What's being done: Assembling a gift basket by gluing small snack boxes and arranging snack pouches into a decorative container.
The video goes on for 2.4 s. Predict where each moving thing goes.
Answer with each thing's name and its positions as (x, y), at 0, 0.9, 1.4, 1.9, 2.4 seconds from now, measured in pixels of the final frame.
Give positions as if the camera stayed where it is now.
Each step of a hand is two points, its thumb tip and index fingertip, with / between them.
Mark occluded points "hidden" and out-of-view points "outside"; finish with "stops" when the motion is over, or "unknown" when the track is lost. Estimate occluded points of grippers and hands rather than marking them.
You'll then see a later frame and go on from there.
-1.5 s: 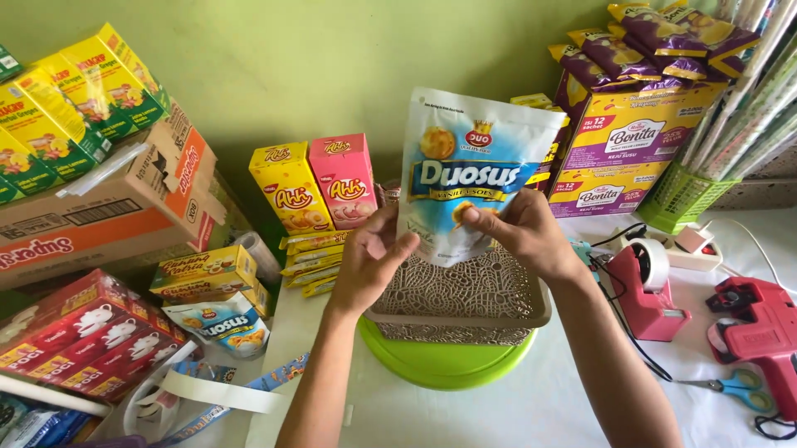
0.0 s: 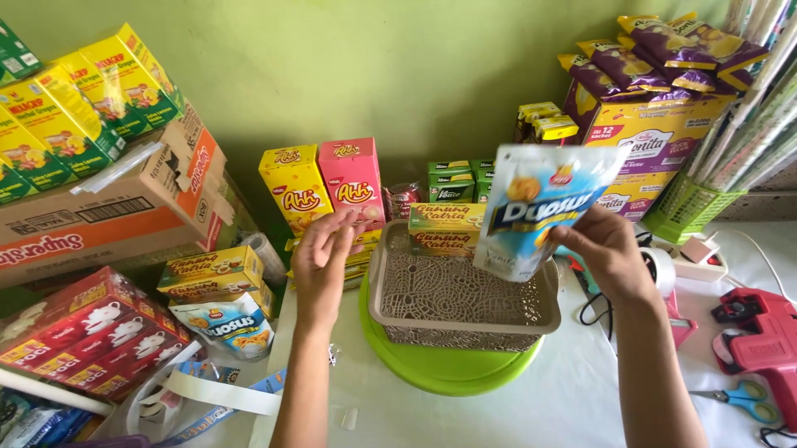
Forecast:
white and blue Duosus snack pouch: (539, 209) (522, 222) (518, 220) (512, 221) (513, 225)
left hand: (352, 234)/(349, 215) (376, 257)/(371, 243) (379, 257)/(373, 243) (383, 259)/(374, 240) (471, 282)/(456, 249)
right hand: (555, 234)/(549, 216) (529, 242)/(531, 231) (527, 236)/(529, 226) (529, 238)/(533, 218) (544, 240)/(545, 222)

